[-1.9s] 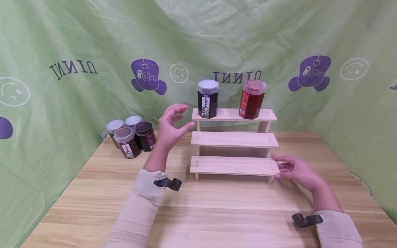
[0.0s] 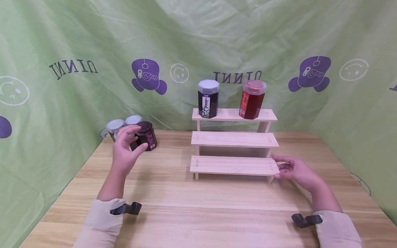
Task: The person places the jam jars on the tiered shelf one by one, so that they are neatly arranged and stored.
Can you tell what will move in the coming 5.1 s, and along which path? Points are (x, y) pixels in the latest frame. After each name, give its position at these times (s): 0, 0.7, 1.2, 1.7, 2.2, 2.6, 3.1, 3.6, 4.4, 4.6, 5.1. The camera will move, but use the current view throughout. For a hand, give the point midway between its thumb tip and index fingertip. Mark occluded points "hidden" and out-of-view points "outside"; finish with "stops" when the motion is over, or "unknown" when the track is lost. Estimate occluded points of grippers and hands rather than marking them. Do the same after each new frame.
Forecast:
dark jam jar with clear lid and pink-white label: (127, 142) (127, 142) (127, 142) (127, 142) (127, 143) (127, 143) (127, 146) (128, 149) (135, 147) (135, 146) (143, 143)
left hand: (141, 137) (123, 137) (121, 137) (118, 138) (121, 137) (122, 138) (122, 141) (122, 145) (128, 142) (130, 141) (136, 139)

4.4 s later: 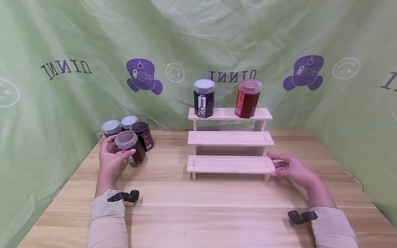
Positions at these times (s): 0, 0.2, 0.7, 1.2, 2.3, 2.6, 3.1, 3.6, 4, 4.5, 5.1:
dark jam jar with clear lid and pink-white label: (130, 148) (131, 147) (139, 144) (144, 143) (158, 141) (163, 140) (172, 141) (182, 143) (191, 146) (202, 145) (217, 142)
left hand: (124, 143) (125, 142) (132, 140) (138, 138) (152, 135) (157, 135) (166, 136) (177, 138) (187, 140) (200, 140) (215, 136)

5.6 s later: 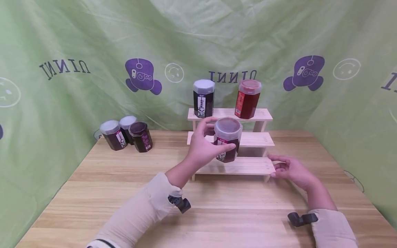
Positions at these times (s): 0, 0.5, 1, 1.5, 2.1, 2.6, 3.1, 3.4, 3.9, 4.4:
dark jam jar with clear lid and pink-white label: (228, 140) (237, 133) (246, 129) (248, 128) stops
left hand: (227, 132) (239, 125) (247, 121) (249, 121) (251, 120) (251, 120) (245, 128) (242, 132) (237, 140) (231, 147)

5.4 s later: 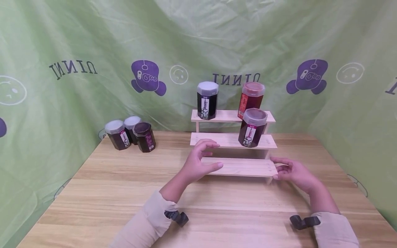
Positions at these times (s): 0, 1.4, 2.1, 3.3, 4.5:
left hand: (220, 156) (179, 139) (154, 135) (138, 134) (141, 135)

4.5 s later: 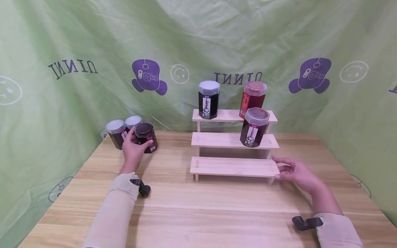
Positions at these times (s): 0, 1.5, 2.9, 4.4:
purple jam jar with dark lid: (146, 138) (154, 144) (164, 147) (179, 142)
left hand: (141, 134) (150, 140) (160, 142) (175, 136)

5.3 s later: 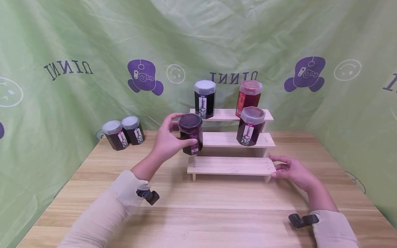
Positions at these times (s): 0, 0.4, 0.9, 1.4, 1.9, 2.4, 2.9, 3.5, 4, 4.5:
purple jam jar with dark lid: (191, 134) (200, 131) (204, 128) stops
left hand: (189, 127) (199, 124) (203, 122) (203, 118) (201, 119) (196, 127) (192, 132) (178, 135) (164, 137) (151, 138)

